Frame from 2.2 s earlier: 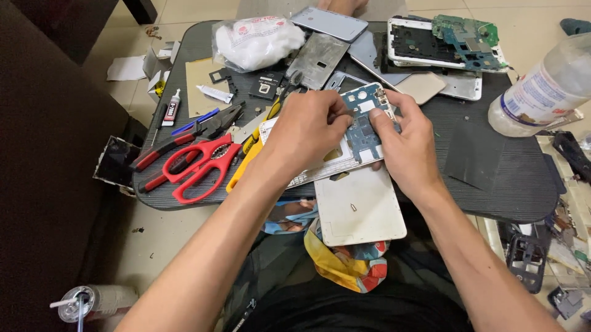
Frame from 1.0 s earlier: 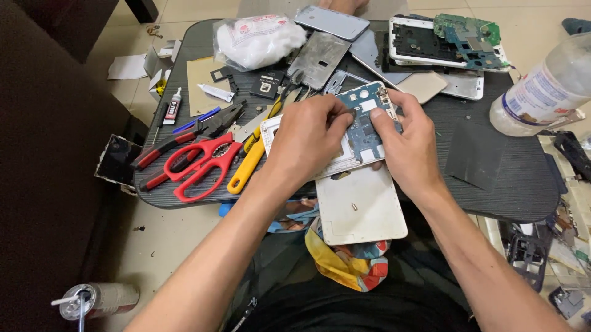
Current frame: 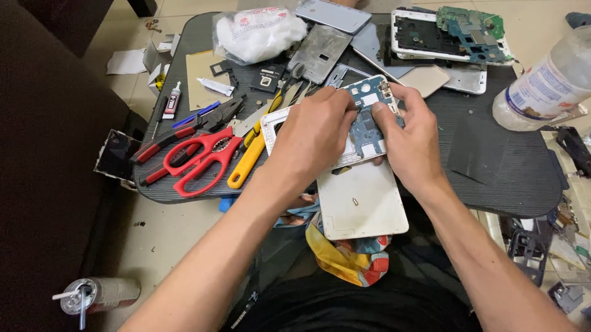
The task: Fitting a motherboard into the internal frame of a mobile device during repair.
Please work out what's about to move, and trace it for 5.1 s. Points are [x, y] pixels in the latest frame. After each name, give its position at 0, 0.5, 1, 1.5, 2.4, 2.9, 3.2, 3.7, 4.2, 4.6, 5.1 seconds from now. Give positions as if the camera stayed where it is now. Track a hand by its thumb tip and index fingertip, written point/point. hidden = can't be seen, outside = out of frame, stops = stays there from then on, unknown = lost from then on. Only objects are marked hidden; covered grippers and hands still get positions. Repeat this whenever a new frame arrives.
left hand: [348, 111]/[351, 107] [347, 108]/[349, 105] [344, 97]/[347, 98] [345, 94]/[347, 94] [340, 120]/[341, 118] [344, 112]/[344, 110] [341, 97]/[342, 95] [336, 98]/[337, 92] [330, 90]/[330, 89] [332, 89]/[333, 88] [334, 91]/[334, 93]

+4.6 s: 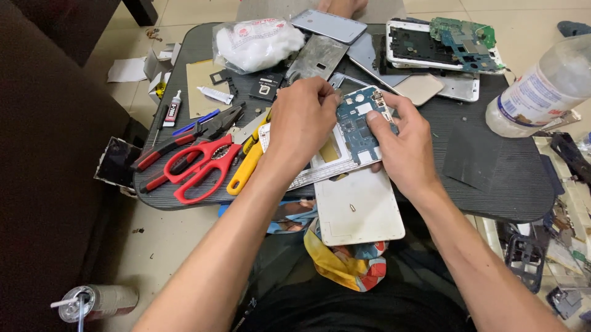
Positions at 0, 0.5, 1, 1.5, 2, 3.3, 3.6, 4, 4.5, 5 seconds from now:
left hand: [329, 98]/[330, 97] [331, 100]/[331, 102] [332, 102]/[334, 107] [333, 101]/[332, 107] [332, 99]/[332, 109] [327, 104]/[327, 113] [326, 108]/[325, 116] [324, 116]/[325, 117] [325, 123]/[326, 126] [319, 130]/[321, 128]

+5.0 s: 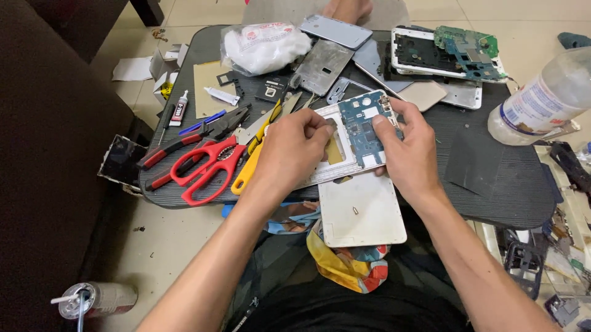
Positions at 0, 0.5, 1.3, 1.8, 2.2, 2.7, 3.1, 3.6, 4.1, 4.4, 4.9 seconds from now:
left hand: [324, 133]/[325, 131] [330, 134]/[334, 131] [328, 125]/[329, 124] [329, 127]/[331, 124] [327, 123]/[329, 118] [329, 124]/[330, 119] [330, 131]/[331, 128] [327, 128]/[329, 125] [330, 130]/[333, 127] [330, 134]/[331, 131] [324, 138]/[328, 136]

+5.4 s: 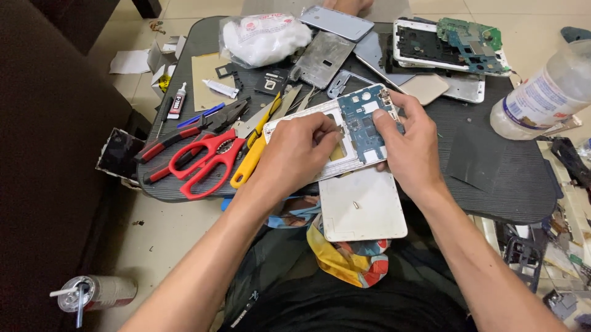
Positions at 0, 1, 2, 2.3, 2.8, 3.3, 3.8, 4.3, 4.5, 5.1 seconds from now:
left hand: [332, 138]/[336, 135] [332, 138]/[336, 137] [334, 137]/[336, 134] [334, 138]/[336, 135] [336, 146]/[337, 145] stops

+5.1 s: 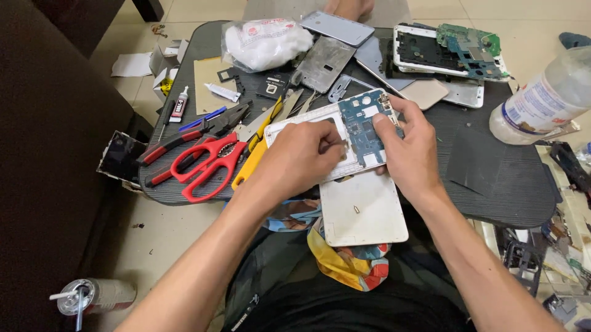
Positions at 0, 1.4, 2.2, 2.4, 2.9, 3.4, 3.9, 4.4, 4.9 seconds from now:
white device frame with blue motherboard: [334, 139] [336, 139] [336, 138] [336, 139] [336, 139] [343, 136] [351, 124] [378, 93] [367, 98]
small metal blade: hidden hidden hidden hidden hidden [276, 109] [275, 112] [285, 115] [310, 111]
left hand: [336, 151]/[337, 151] [336, 146]/[335, 145] [337, 145]/[338, 144] [335, 142]/[335, 138] [336, 149]/[338, 149] [279, 116]/[279, 115] [278, 120]/[278, 116] [285, 125]/[284, 118] [302, 123]/[305, 122]
right hand: [380, 117]/[386, 101] [381, 117]/[386, 101] [380, 118]/[385, 101] [380, 118]/[385, 102] [379, 117]/[386, 101] [388, 116]/[395, 99] [396, 115]/[417, 89] [405, 114]/[431, 92] [408, 109]/[412, 107]

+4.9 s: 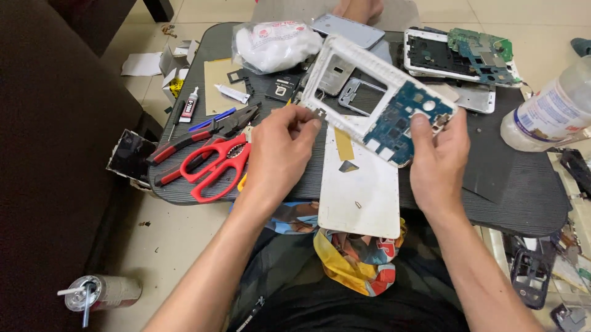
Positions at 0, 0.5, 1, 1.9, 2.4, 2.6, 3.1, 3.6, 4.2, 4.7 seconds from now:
white device frame with blue motherboard: [377, 101] [369, 106] [360, 110] stops
right hand: [417, 113]/[421, 111] [407, 120]/[415, 123] [395, 124]/[408, 132] [394, 123]/[407, 131] [394, 125]/[407, 131] [394, 124]/[408, 131] [393, 125]/[406, 132] stops

